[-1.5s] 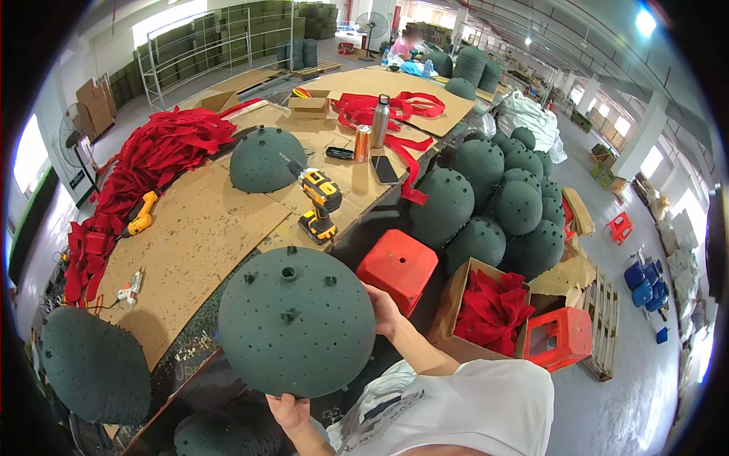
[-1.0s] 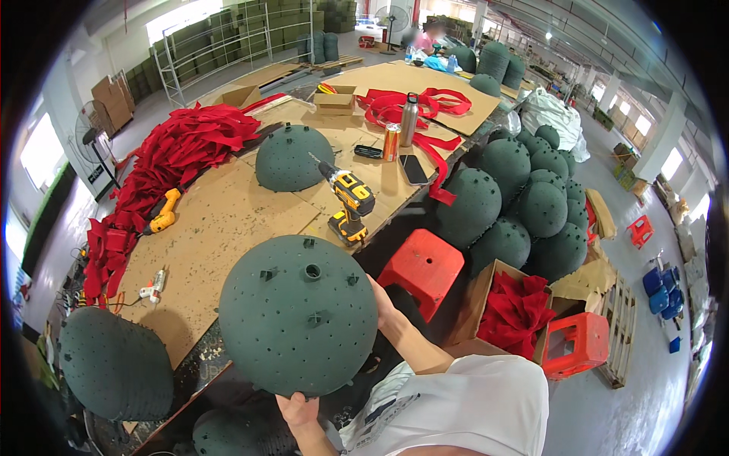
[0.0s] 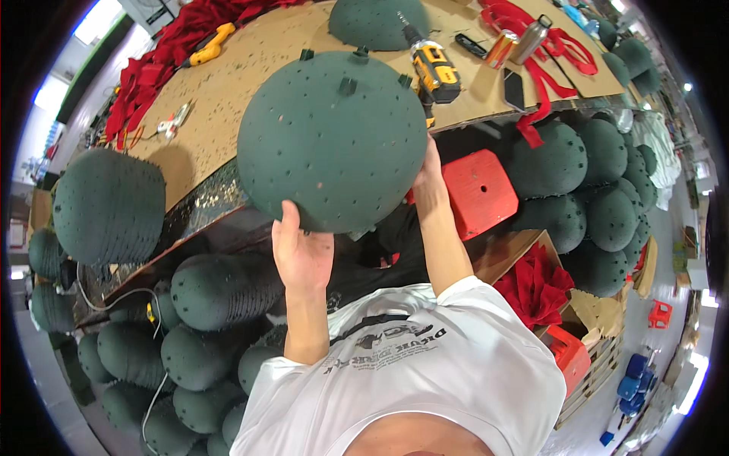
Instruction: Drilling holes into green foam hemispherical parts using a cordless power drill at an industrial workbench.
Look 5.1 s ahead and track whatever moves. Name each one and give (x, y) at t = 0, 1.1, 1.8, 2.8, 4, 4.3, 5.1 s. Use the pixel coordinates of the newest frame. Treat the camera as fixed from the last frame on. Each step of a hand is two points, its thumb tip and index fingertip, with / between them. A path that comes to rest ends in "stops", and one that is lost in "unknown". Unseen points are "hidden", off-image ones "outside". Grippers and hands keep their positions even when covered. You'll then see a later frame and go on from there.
green perforated dome: (331, 141) (318, 113) (301, 126) (304, 129) (306, 132) stops
yellow and black cordless drill: (433, 75) (433, 75) (431, 78) (390, 246) stops
left hand: (278, 207)/(294, 180) (351, 177)/(350, 165) (325, 181)/(324, 173) (331, 180)/(328, 174) stops
right hand: (417, 121)/(399, 116) (401, 107)/(383, 98) (410, 88)/(416, 83) (382, 257)/(382, 249) (381, 266)/(379, 241) (382, 265)/(381, 241) (382, 269)/(384, 250)

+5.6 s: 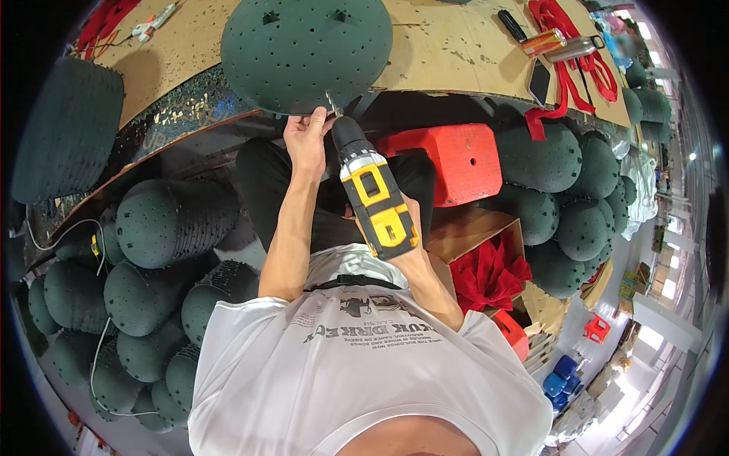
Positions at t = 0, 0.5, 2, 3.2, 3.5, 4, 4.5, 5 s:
green perforated dome: (306, 49) (309, 50) (307, 24) (302, 24) (310, 21) (369, 102) (409, 190) (396, 212)
yellow and black cordless drill: (375, 199) (389, 188) (524, 90) (510, 43) stops
left hand: (322, 109)/(317, 101) (328, 111)/(324, 102) (283, 70)/(284, 49) (275, 75)/(275, 56) (274, 76)/(276, 51) (317, 377)/(325, 302) (313, 175)/(315, 156) (339, 182)/(329, 174)
right hand: (352, 220)/(362, 187) (355, 205)/(364, 187) (474, 70)/(475, 66) (424, 108)/(420, 100) (371, 71)/(345, 69) (451, 108)/(444, 68) (366, 185)/(366, 161) (347, 181)/(345, 186)

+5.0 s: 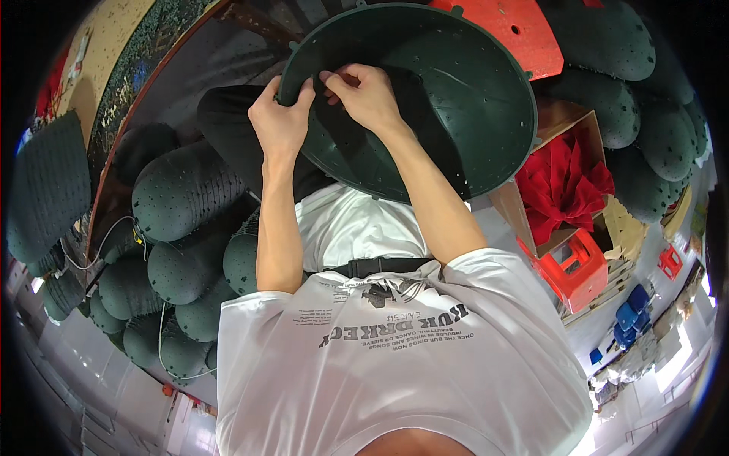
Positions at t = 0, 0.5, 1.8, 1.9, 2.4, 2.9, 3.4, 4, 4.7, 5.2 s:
green perforated dome: (408, 103) (403, 98) (414, 85) (417, 87) (415, 81) (414, 89) (413, 87) (414, 87) (429, 95) (377, 86)
yellow and black cordless drill: hidden hidden hidden hidden hidden (419, 136) (414, 129) (410, 131) (413, 130) (591, 129)
left hand: (309, 83)/(297, 79) (313, 67)/(283, 70) (329, 61)/(309, 50) (331, 61)/(310, 49) (309, 58)/(304, 49) (304, 62)/(300, 55) (303, 64)/(300, 55) (304, 64)/(302, 55) (319, 67)/(314, 59) (268, 79)/(263, 66)

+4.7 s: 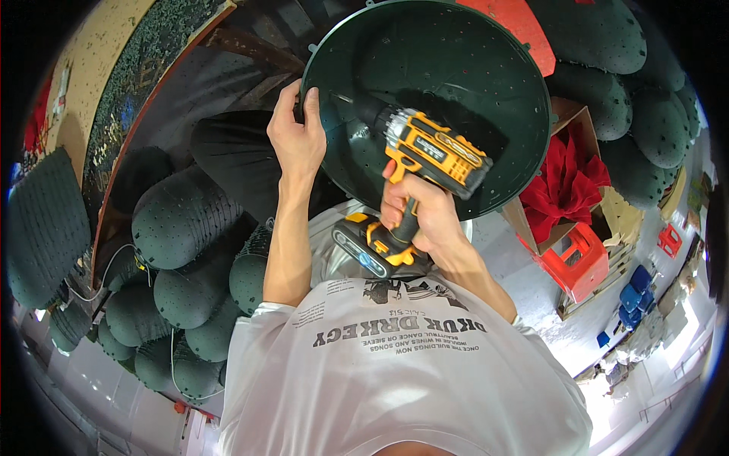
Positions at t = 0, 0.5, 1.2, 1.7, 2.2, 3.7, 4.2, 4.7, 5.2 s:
green perforated dome: (426, 111) (374, 106) hidden outside outside outside outside outside outside
yellow and black cordless drill: (424, 169) (579, 202) (560, 186) (502, 171) (495, 185) (393, 136) (390, 139) (361, 150) (323, 94)
left hand: (314, 91)/(308, 83) (263, 109)/(257, 95) unknown
right hand: (395, 186)/(388, 174) (538, 227)/(521, 158) (546, 192)/(534, 147) (492, 178)/(469, 139) (481, 195)/(460, 155) (362, 165)/(354, 141) (374, 162)/(366, 159) (357, 176)/(347, 137) (331, 147)/(325, 88)

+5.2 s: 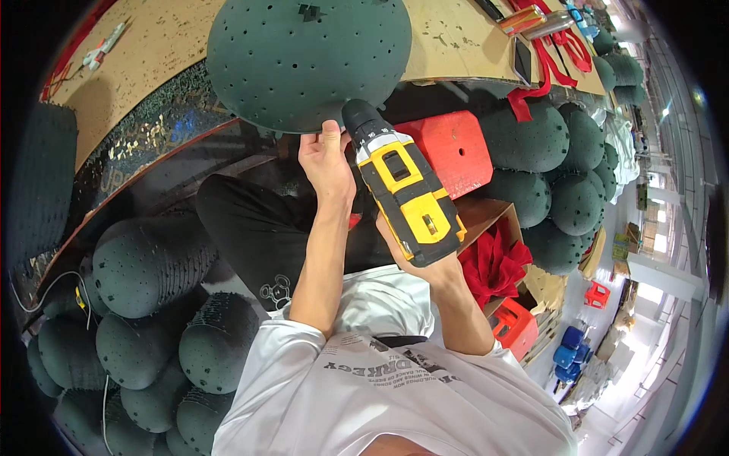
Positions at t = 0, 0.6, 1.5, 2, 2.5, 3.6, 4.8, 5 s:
green perforated dome: (309, 57) (304, 51) (292, 31) (297, 46) (302, 52) (303, 55) stops
yellow and black cordless drill: (406, 194) (431, 249) (462, 263) (447, 259) (442, 241) (417, 226) (405, 237) (438, 251)
left hand: (331, 121)/(329, 114) (308, 113)/(310, 94) (226, 93)/(238, 62) (195, 94)/(184, 102) (296, 134)/(304, 131) (326, 117)/(329, 113) (322, 117)/(323, 113) (313, 119)/(312, 104)
right hand: (376, 228)/(387, 188) (402, 275)/(408, 251) (441, 277)/(439, 266) (420, 275)/(421, 259) (415, 258)/(411, 252) (389, 250)/(393, 223) (387, 272)/(404, 237) (406, 279)/(416, 250)

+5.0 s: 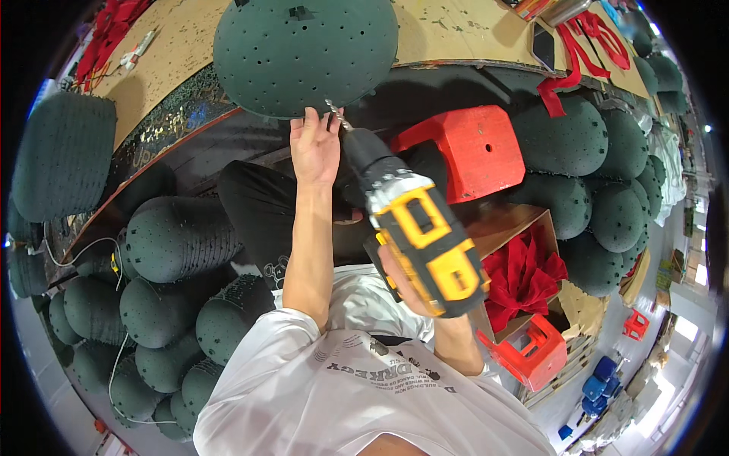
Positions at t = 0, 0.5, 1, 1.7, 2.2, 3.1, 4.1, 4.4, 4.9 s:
green perforated dome: (305, 51) (298, 38) (293, 39) (291, 46) (289, 49) (288, 51) (294, 46) (295, 43) (291, 41)
yellow and black cordless drill: (419, 237) (466, 241) (464, 244) (440, 221) (430, 197) (410, 192) (360, 151) (372, 177) (457, 229)
left hand: (306, 106)/(310, 93) (272, 86)/(277, 64) (209, 84)/(227, 68) (292, 125)/(296, 130) (301, 100)/(318, 99) (300, 102)/(316, 97) (306, 103)/(319, 106) (300, 99)/(313, 110) (293, 86)/(301, 65)
right hand: (382, 264)/(393, 232) (432, 251)/(433, 226) (433, 251)/(434, 227) (411, 234)/(407, 229) (393, 216)/(391, 207) (375, 212)/(373, 195) (338, 186)/(354, 153) (347, 212)/(361, 175) (415, 244)/(422, 222)

